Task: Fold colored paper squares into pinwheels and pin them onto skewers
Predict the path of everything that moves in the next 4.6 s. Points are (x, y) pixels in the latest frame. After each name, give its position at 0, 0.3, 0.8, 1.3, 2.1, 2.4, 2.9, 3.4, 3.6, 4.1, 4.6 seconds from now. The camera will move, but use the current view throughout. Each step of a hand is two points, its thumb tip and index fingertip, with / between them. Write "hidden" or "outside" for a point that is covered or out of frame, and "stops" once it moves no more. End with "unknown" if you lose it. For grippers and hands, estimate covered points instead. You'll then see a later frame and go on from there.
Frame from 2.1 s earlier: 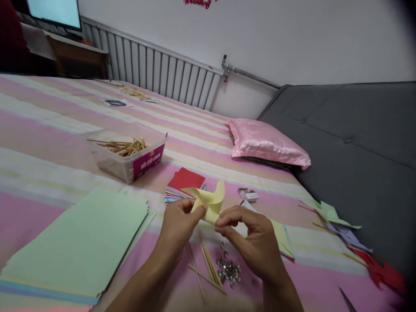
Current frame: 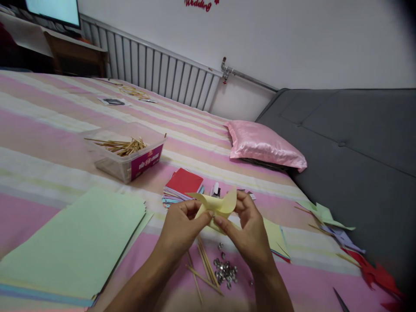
yellow paper pinwheel: (215, 207) (219, 209) (221, 212) (224, 211) (248, 208) (249, 207) (252, 220) (239, 228) (233, 231) (230, 234) (229, 233)
wooden skewer: hidden hidden hidden hidden hidden (192, 243) (212, 210) (215, 216) stops
left hand: (215, 215)/(214, 215) (214, 214)/(214, 214) (216, 215)/(219, 215) (220, 218)/(222, 216) (194, 247)/(200, 257) (185, 234)/(191, 238) (209, 218)/(213, 219) (214, 223)/(219, 221) (212, 222)/(217, 219) (209, 219)/(215, 216) (209, 220)/(214, 216)
right hand: (216, 215)/(225, 198) (216, 217)/(214, 210) (218, 215)/(216, 211) (220, 214)/(218, 207) (246, 206)/(243, 202) (245, 207)/(242, 202) (247, 216)/(244, 214) (231, 220)/(232, 220) (231, 222)/(231, 222) (227, 224)/(228, 224) (226, 225)/(228, 224)

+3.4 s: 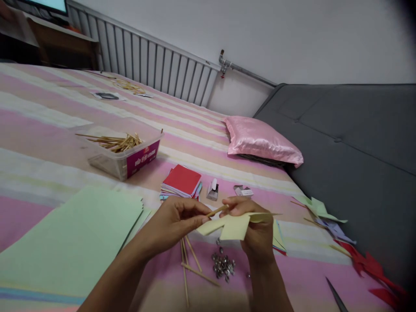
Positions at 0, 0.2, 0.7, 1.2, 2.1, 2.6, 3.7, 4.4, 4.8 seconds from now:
yellow paper pinwheel: (237, 224) (231, 228) (228, 231) (227, 230) (227, 227) (229, 231) (231, 233) (215, 194) (220, 188)
wooden skewer: (213, 213) (213, 214) (211, 212) (212, 212) (211, 213) (211, 215) (214, 222) hidden hidden
left hand: (212, 220)/(217, 218) (210, 219)/(215, 216) (207, 216)/(213, 212) (207, 217)/(212, 213) (206, 217)/(212, 214) (204, 220)/(212, 218) (209, 226)/(220, 223) (211, 220)/(213, 215) (212, 210)/(210, 208)
right hand: (229, 216)/(230, 216) (228, 219)/(229, 219) (225, 221)/(226, 221) (224, 221)/(226, 221) (224, 221)/(227, 220) (227, 221)/(227, 223) (233, 221)/(235, 224) (240, 199)/(239, 189) (236, 197)/(230, 198)

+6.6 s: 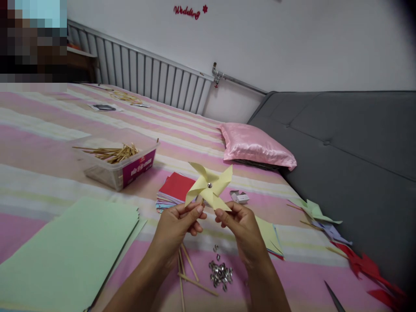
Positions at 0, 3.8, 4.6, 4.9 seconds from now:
yellow paper pinwheel: (209, 185) outside outside hidden
wooden skewer: (203, 204) outside hidden hidden
clear plastic tub of skewers: (117, 159) (117, 159) (117, 159) (108, 166)
left hand: (206, 207)/(206, 208) outside outside outside
right hand: (216, 210)/(216, 211) outside (67, 240)/(81, 213) (33, 177)/(41, 157)

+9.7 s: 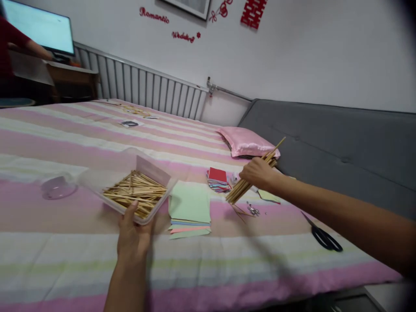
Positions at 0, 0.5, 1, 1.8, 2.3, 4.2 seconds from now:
bundle of wooden skewers: (252, 176) (242, 202) (243, 205) (241, 194) hidden (225, 210)
left hand: (141, 202)/(133, 193) (141, 201)/(138, 194) (143, 202)/(138, 192) (144, 203)/(136, 192) (141, 203)/(134, 194) (139, 200)/(136, 202)
right hand: (247, 177)/(247, 181) (234, 202)/(231, 205) (234, 212)/(229, 216) (228, 202)/(228, 206) unknown

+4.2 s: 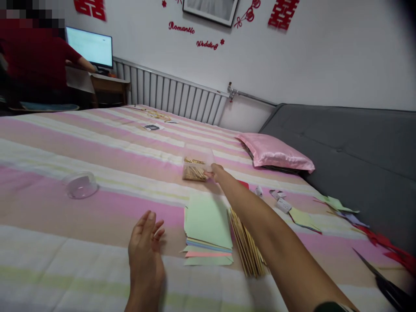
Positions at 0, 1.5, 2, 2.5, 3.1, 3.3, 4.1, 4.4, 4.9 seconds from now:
yellow paper square with slits: (304, 219) (316, 211) (321, 221) (326, 220) (303, 248) (288, 256) (291, 272) stops
small stack of slit paper squares: (306, 222) (315, 213) (321, 224) (323, 230) stops

